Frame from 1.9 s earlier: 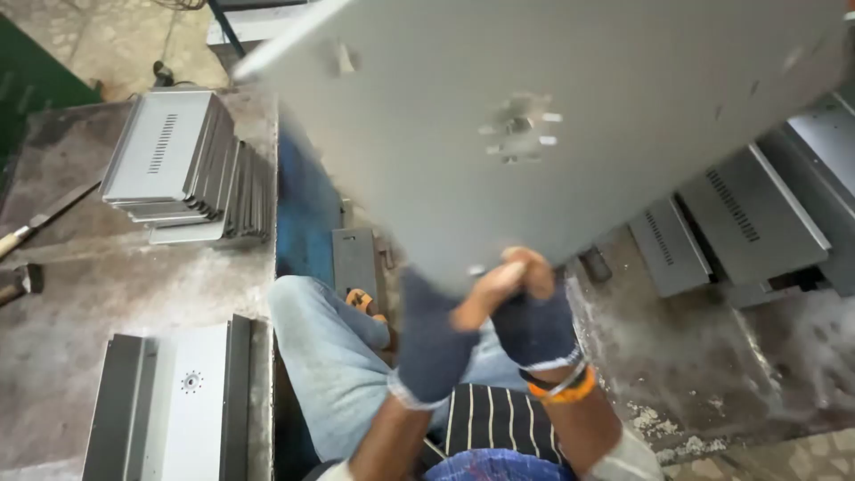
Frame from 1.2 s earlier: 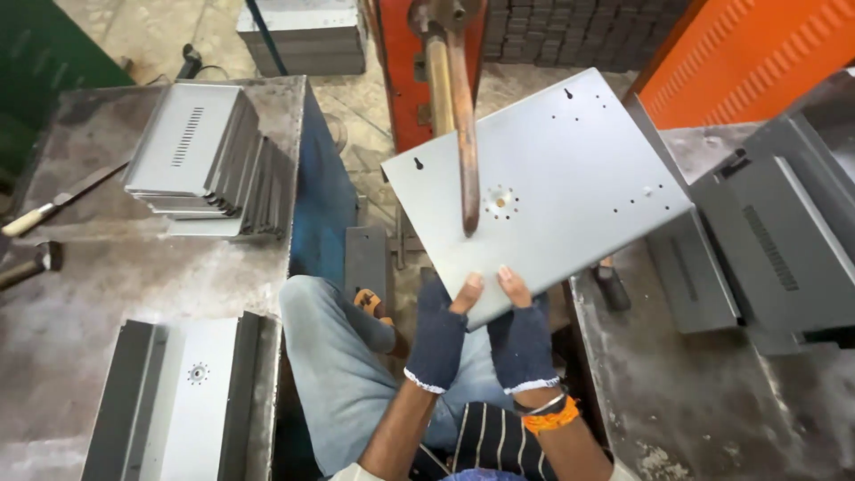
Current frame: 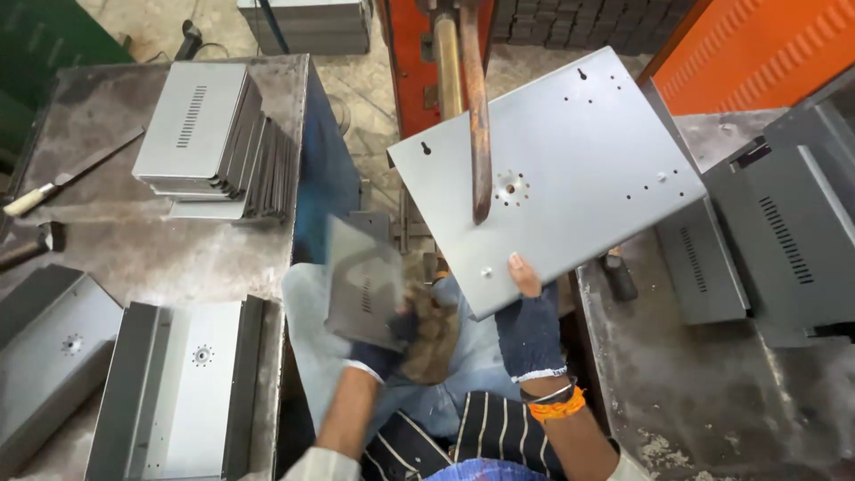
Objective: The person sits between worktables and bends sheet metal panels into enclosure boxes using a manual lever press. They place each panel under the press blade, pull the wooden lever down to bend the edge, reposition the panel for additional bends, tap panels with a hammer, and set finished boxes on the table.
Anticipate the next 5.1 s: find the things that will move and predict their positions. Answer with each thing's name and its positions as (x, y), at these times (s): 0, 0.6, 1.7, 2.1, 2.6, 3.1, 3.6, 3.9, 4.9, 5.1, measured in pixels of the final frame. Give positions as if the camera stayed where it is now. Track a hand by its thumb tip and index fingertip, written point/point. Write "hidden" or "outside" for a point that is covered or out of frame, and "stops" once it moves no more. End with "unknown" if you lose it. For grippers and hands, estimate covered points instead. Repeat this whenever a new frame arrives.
large grey sheet metal enclosure body: (545, 180) (550, 182) (537, 187) (537, 163) (534, 125) (532, 118) (531, 117) (534, 117) (516, 171) (507, 161)
small grey vented end plate: (365, 283) (398, 268) (429, 246) (431, 216) (438, 175) (440, 162) (436, 160) (438, 160) (489, 284) (504, 279)
left hand: (398, 304)/(394, 288) (398, 275)/(431, 280) (419, 250)/(436, 232) (472, 269)/(412, 205) (487, 264)/(414, 174) (484, 247)/(411, 162) (482, 246)/(414, 161) (482, 245)/(416, 161) (401, 252)/(392, 201) (400, 248)/(399, 204)
right hand: (513, 280)/(514, 259) (507, 300)/(513, 269) (523, 278)/(517, 261) (523, 238)/(513, 227) (523, 199)/(516, 191) (508, 205)/(511, 183) (519, 184)/(505, 184) (518, 181)/(505, 176) (563, 241)/(545, 228) (582, 220)/(575, 207)

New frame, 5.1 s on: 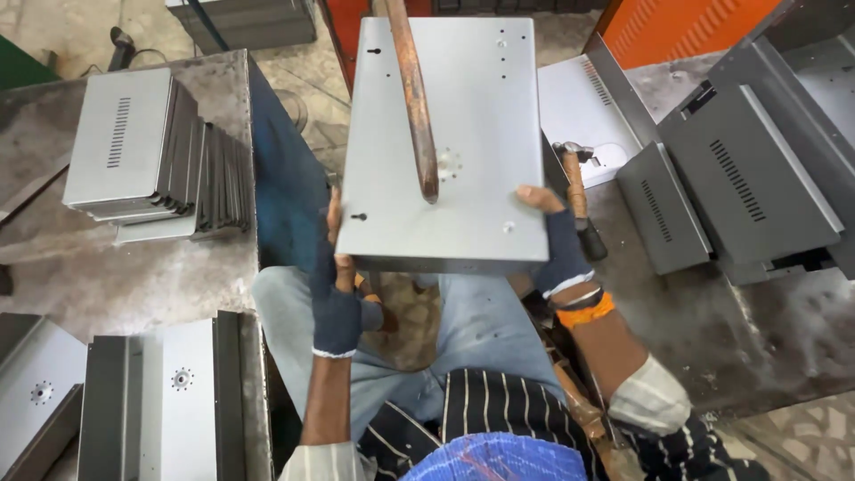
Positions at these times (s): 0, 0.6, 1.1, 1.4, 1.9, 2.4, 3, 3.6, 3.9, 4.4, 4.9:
large grey sheet metal enclosure body: (444, 144) (481, 123) (484, 113) (482, 113) (486, 116) (474, 126) (441, 144) (435, 139) (441, 142) (438, 139) (408, 130)
small grey vented end plate: (441, 266) (471, 235) (472, 231) (471, 229) (477, 234) (475, 243) (476, 243) (475, 236) (476, 239) (481, 231) (482, 207)
ball-peen hammer with wooden handle: (574, 179) hidden hidden hidden hidden hidden (575, 178) (554, 258) (451, 340) (433, 292) (441, 285)
left hand: (345, 248)/(341, 203) (381, 211)/(393, 187) (386, 211)/(395, 188) (386, 209)/(393, 186) (391, 217)/(397, 195) (362, 209)/(363, 179) (381, 203)/(392, 192) (377, 198)/(386, 198) (377, 196)/(392, 200) (377, 198)/(389, 204) (376, 200)/(361, 193)
right hand: (528, 194)/(521, 181) (559, 164)/(539, 156) (561, 165)/(545, 159) (561, 164)/(547, 161) (562, 167)/(542, 161) (555, 168)/(539, 163) (563, 199)/(589, 194) (532, 273)/(531, 259) (430, 332)/(425, 293) (435, 305)/(419, 256) (426, 299)/(431, 228)

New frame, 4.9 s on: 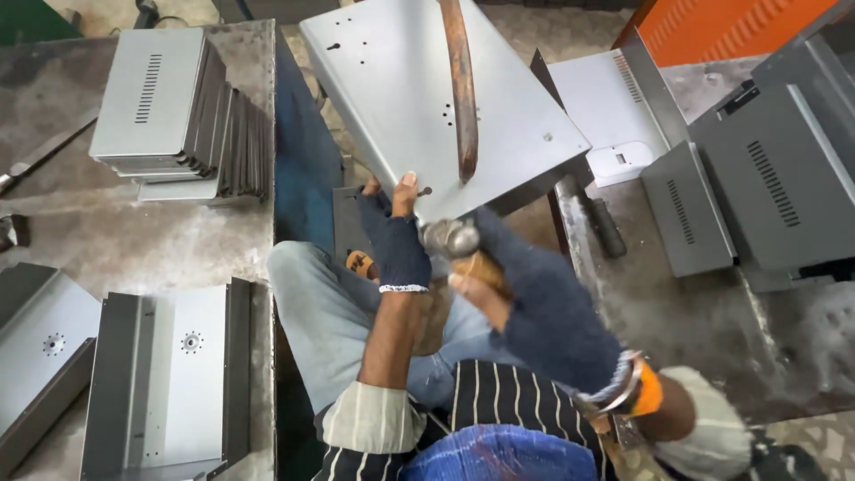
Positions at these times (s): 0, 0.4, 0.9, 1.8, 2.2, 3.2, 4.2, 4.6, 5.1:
large grey sheet metal enclosure body: (445, 107) (440, 107) (454, 114) (474, 112) (487, 113) (495, 118) (540, 86) (502, 87) (452, 88)
small grey vented end plate: (514, 194) (514, 193) (509, 208) (513, 213) (512, 224) (504, 231) (554, 198) (507, 208) (461, 209)
ball-peen hammer with wooden handle: (478, 267) (448, 264) (475, 295) (518, 260) (649, 241) (635, 153) stops
left hand: (406, 177)/(390, 169) (411, 181)/(388, 173) (410, 178)/(400, 180) (410, 174)/(410, 170) (405, 173)/(412, 172) (411, 203)/(393, 164) (486, 204)/(444, 161) (440, 211)/(403, 169) (397, 217)/(359, 176)
right hand: (458, 281)/(469, 208) (445, 278)/(447, 220) (472, 318)/(477, 265) (495, 263)/(512, 228) (652, 237)/(662, 210) (572, 133)/(563, 129) (612, 101)/(585, 94) (577, 112)/(547, 101) (526, 119)/(504, 114)

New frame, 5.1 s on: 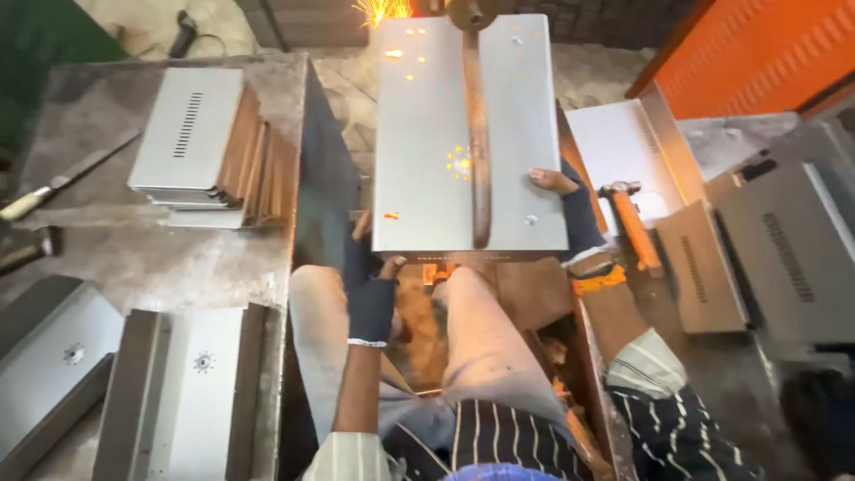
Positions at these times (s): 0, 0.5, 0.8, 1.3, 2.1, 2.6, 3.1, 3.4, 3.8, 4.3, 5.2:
large grey sheet metal enclosure body: (468, 138) (440, 128) (469, 125) (503, 243) (594, 177) (603, 180) (610, 182) (605, 179) (595, 175) (599, 206) (480, 326)
small grey vented end plate: (468, 255) (429, 246) (459, 244) (454, 251) (465, 230) (470, 236) (471, 239) (464, 232) (459, 230) (469, 255) (467, 369)
left hand: (404, 257)/(370, 214) (361, 238)/(344, 215) (391, 233)/(369, 204) (442, 207)/(408, 194) (477, 241)/(457, 175) (484, 247)/(463, 185) (484, 253)/(464, 196) (479, 229)/(460, 179) (407, 189)/(458, 170) (400, 213)/(458, 193) (438, 270)/(407, 309)
right hand: (539, 174)/(518, 165) (512, 174)/(505, 156) (542, 176)/(520, 169) (547, 195)/(567, 159) (512, 156)/(539, 187) (517, 171)/(549, 190) (519, 184)/(550, 199) (516, 167)/(543, 183) (509, 160)/(529, 178) (515, 185)/(545, 204) (642, 223)/(666, 222)

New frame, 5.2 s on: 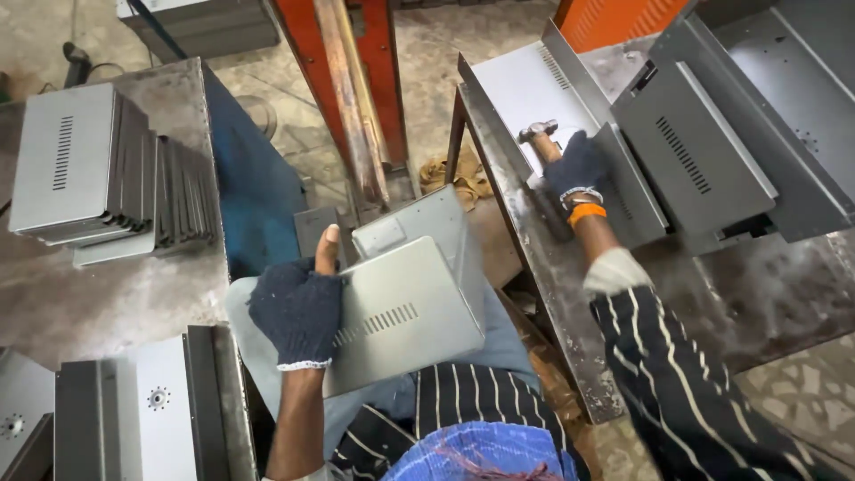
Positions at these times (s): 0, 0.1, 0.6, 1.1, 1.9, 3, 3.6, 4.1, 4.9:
large grey sheet metal enclosure body: (394, 274) (399, 271) (380, 271) (388, 270) (393, 275) (400, 268) (389, 321) (373, 330) (233, 161)
small grey vented end plate: (390, 318) (394, 304) (405, 277) (411, 277) (413, 275) (418, 276) (482, 297) (439, 329) (397, 195)
ball-peen hammer with wooden handle: (549, 151) (551, 148) (553, 253) (546, 293) (558, 271) (532, 132) stops
left hand: (334, 229)/(321, 276) (343, 227)/(327, 274) (391, 249)/(352, 265) (395, 240)/(354, 257) (391, 234)/(358, 255) (382, 226)/(371, 250) (254, 263)/(281, 255) (332, 262)/(337, 292) (325, 132)/(306, 139)
right hand: (548, 151)/(569, 145) (548, 162)/(571, 151) (540, 253)/(543, 248) (535, 286)/(548, 244) (558, 263)/(543, 260) (488, 156)/(490, 132) (381, 241)/(417, 264) (427, 208)/(444, 252) (382, 206)/(385, 134)

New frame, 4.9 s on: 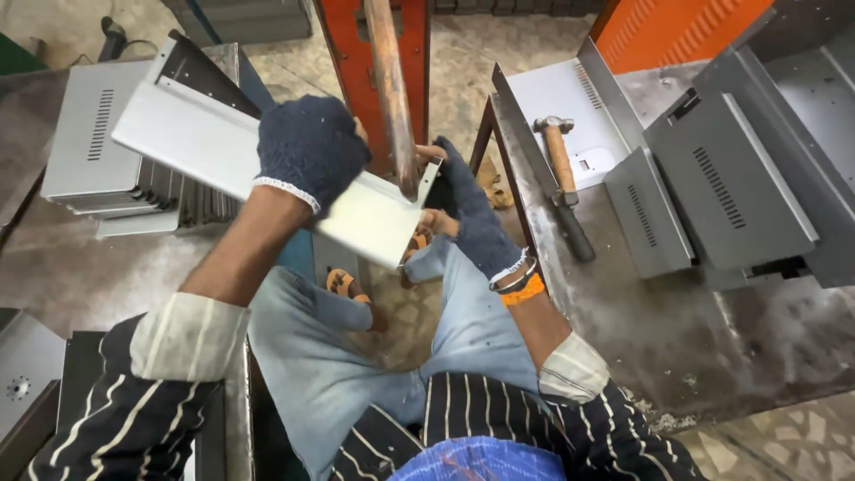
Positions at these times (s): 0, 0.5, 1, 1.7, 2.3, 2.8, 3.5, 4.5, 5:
large grey sheet metal enclosure body: (274, 160) (276, 162) (274, 170) (283, 176) (288, 142) (292, 161) (367, 304) outside outside
small grey vented end plate: (430, 207) (426, 204) (424, 205) (431, 206) (435, 171) (433, 189) (506, 277) outside outside
left hand: (365, 139)/(345, 144) (355, 130)/(339, 140) (352, 140)/(337, 147) (361, 149)/(351, 156) (367, 112)/(354, 115) (371, 127)/(358, 128) (434, 229)/(409, 260) (670, 310)/(673, 259) (641, 288)/(637, 283)
right hand: (417, 218)/(425, 147) (413, 214)/(428, 153) (414, 213)/(424, 152) (415, 217)/(424, 165) (437, 144)/(431, 117) (440, 161)/(434, 135) (526, 230)/(499, 199) outside (780, 142)/(807, 117)

